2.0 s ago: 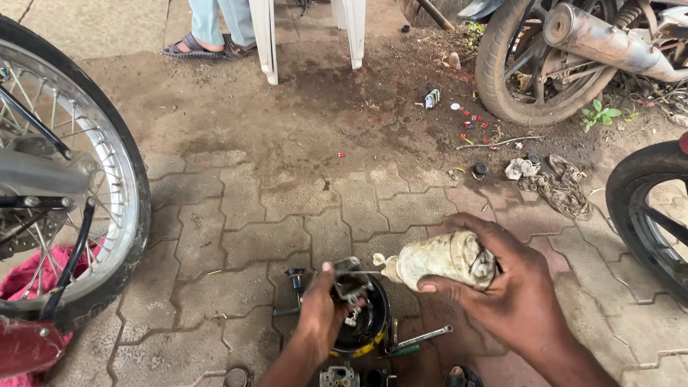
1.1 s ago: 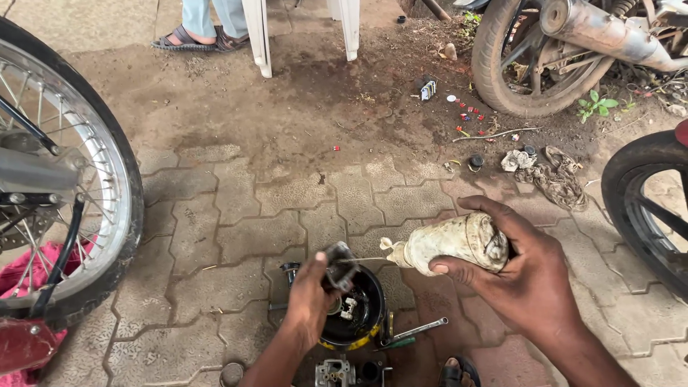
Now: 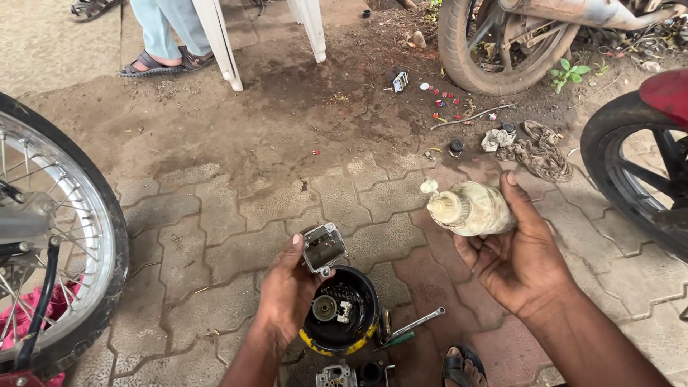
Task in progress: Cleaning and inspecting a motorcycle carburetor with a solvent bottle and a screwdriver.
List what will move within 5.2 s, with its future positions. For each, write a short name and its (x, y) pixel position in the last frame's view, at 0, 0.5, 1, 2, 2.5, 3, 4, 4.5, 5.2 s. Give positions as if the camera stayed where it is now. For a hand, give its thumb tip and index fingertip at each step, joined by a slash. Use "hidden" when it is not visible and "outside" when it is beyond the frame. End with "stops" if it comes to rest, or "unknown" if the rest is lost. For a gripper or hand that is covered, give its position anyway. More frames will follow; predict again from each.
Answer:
dirty white squeeze bottle: (473, 210) (442, 207) (417, 228) (443, 217) (432, 228) (447, 216) (423, 230) (423, 225) (433, 218)
square metal carburetor float bowl: (323, 247) (325, 246) (325, 246) (317, 248) (329, 256) (313, 262) (333, 270) (340, 270) (354, 260)
left hand: (294, 234)/(314, 230) (290, 234)/(320, 226) (291, 237)/(319, 226) (283, 239)/(313, 238) (301, 240)/(328, 241) (329, 255)/(331, 253) (311, 239)/(340, 251) (343, 250)/(347, 249) (354, 266)/(354, 236)
right hand: (509, 179)/(478, 191) (434, 229)/(467, 164) (408, 253)/(433, 191) (429, 244)/(458, 178) (408, 258)/(443, 207) (433, 233)/(455, 176) (398, 256)/(428, 215) (397, 248)/(430, 210) (403, 243)/(435, 208)

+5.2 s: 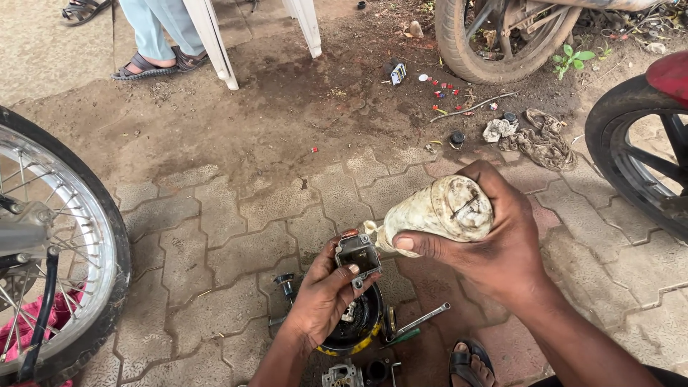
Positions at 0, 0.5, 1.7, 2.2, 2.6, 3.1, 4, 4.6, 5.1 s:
dirty white squeeze bottle: (436, 214) (439, 214) (423, 219) (412, 225) (416, 221) (453, 211) (420, 225) (432, 215) (465, 198)
square metal carburetor float bowl: (357, 257) (353, 265) (351, 268) (346, 261) (339, 265) (348, 259) (339, 259) (340, 262) (333, 253)
left hand: (356, 264)/(356, 233) (349, 259)/(358, 240) (348, 251)/(355, 257) (342, 259)/(349, 244) (320, 249)/(333, 242) (347, 260)/(350, 244) (313, 246)/(337, 239) (322, 246)/(338, 238) (309, 248)/(326, 233)
right hand: (405, 240)/(438, 203) (403, 244)/(441, 204) (391, 248)/(427, 209) (378, 256)/(416, 216) (380, 245)/(417, 211) (474, 184)/(461, 198) (393, 247)/(421, 217) (401, 234)/(431, 209) (474, 180)/(472, 178)

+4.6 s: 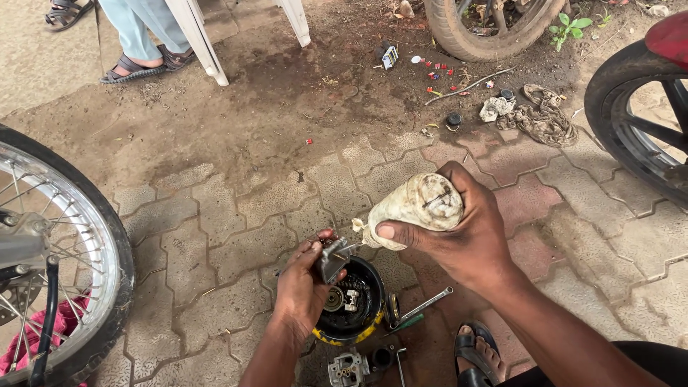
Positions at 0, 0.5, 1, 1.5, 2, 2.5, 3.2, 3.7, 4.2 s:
dirty white squeeze bottle: (415, 207) (450, 187) (412, 209) (395, 218) (393, 213) (421, 190) (446, 181) (412, 212) (398, 223)
square metal carburetor float bowl: (332, 259) (325, 250) (329, 250) (331, 251) (332, 253) (329, 257) (337, 249) (323, 244) (325, 240)
left hand: (314, 244)/(329, 235) (300, 248)/(317, 230) (296, 237)/(328, 235) (295, 236)/(333, 238) (297, 235)/(334, 235) (307, 238)/(331, 226) (328, 240)/(334, 229) (296, 236)/(330, 223) (297, 237)/(326, 222)
right hand: (385, 230)/(414, 202) (458, 169)/(458, 165) (380, 238)/(404, 201) (359, 250)/(388, 213) (355, 245)/(389, 212) (417, 177)/(426, 163) (462, 152)/(450, 166) (385, 240)/(410, 198) (366, 249)/(397, 209)

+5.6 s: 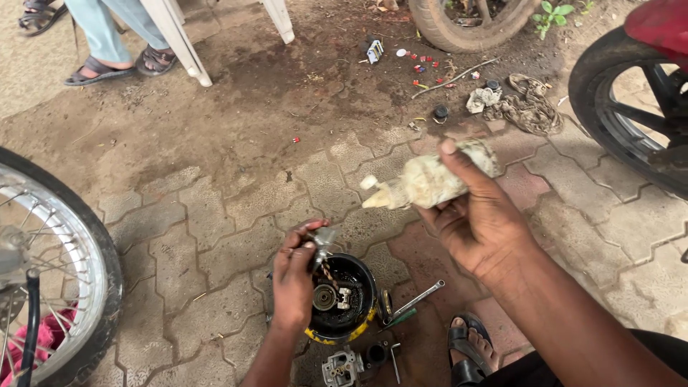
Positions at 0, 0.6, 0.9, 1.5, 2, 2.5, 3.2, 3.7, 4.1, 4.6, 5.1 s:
dirty white squeeze bottle: (434, 178) (380, 208) (374, 216) (374, 211) (375, 212) (392, 203) (403, 193) (399, 198) (413, 180) (420, 173) (407, 180)
square metal carburetor float bowl: (319, 245) (308, 249) (308, 248) (309, 254) (313, 256) (316, 254) (307, 252) (316, 254) (322, 249) (329, 258) (325, 245)
left hand: (309, 245)/(320, 226) (282, 249)/(303, 222) (284, 248)/(306, 221) (284, 247)/(310, 225) (286, 244)/(302, 233) (299, 252)/(306, 243) (280, 244)/(301, 229) (290, 242)/(310, 230) (299, 235)/(312, 227) (299, 244)/(317, 241) (316, 247)/(314, 235)
right hand: (446, 148)/(441, 159) (349, 237)/(375, 199) (335, 247)/(365, 204) (334, 246)/(370, 202) (334, 253)/(366, 207) (351, 240)/(383, 198) (365, 222)/(395, 182) (356, 236)/(392, 183) (375, 214)/(406, 155) (388, 199)/(417, 145) (365, 209)/(397, 164)

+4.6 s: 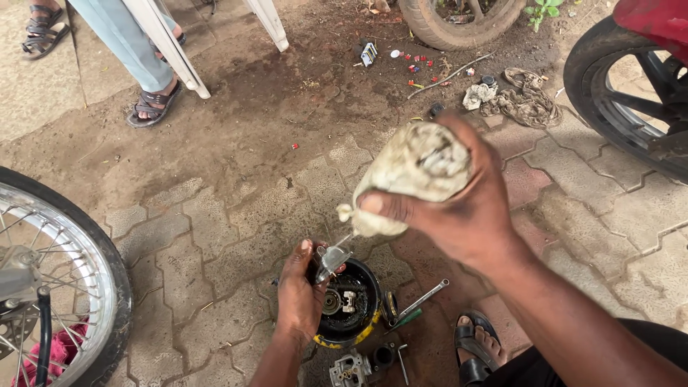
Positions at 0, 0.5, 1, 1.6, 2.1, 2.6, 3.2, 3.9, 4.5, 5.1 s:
dirty white squeeze bottle: (411, 174) (399, 181) (389, 185) (387, 187) (388, 186) (378, 196) (387, 189) (385, 195) (390, 198) (446, 191)
left hand: (301, 248)/(320, 245) (319, 250)/(317, 239) (324, 251)/(317, 248) (300, 252)/(318, 241) (292, 242)/(333, 251) (293, 248)/(338, 257) (291, 238)/(331, 251) (291, 238)/(332, 254) (301, 245)/(328, 255) (307, 257)/(312, 239)
right hand: (379, 201)/(407, 146) (359, 212)/(389, 165) (351, 212)/(381, 168) (351, 214)/(381, 171) (348, 213)/(378, 173) (343, 236)/(368, 189) (345, 224)/(379, 184) (342, 230)/(375, 193) (355, 219)/(381, 176) (459, 149)/(444, 163)

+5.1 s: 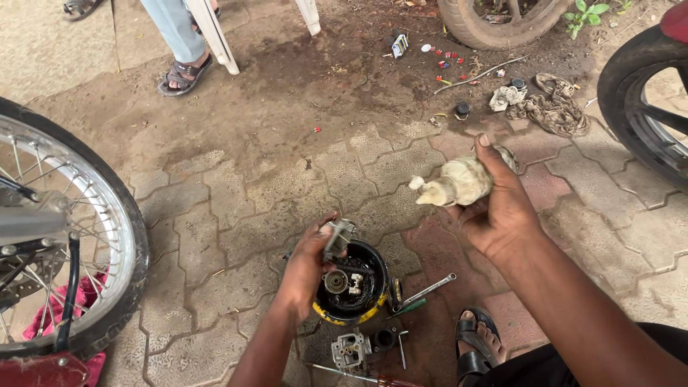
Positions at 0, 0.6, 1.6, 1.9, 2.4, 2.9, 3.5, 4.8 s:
dirty white squeeze bottle: (466, 181) (400, 186) (441, 166) (480, 153) (466, 161) (467, 165) (462, 185) (429, 258)
square metal carburetor float bowl: (338, 239) (337, 233) (347, 227) (351, 229) (349, 221) (352, 229) (266, 312) (256, 319)
left hand: (322, 233)/(328, 219) (312, 222)/(347, 226) (341, 238)/(332, 211) (315, 222)/(341, 219) (310, 211)/(351, 200) (320, 224)/(348, 202) (271, 317)/(253, 314) unknown
right hand: (483, 140)/(466, 155) (370, 212)/(397, 171) (446, 143)/(445, 138) (498, 113)/(482, 127) (489, 119)/(462, 133) (491, 121)/(457, 138) (478, 147)/(461, 162) (416, 243)/(419, 261)

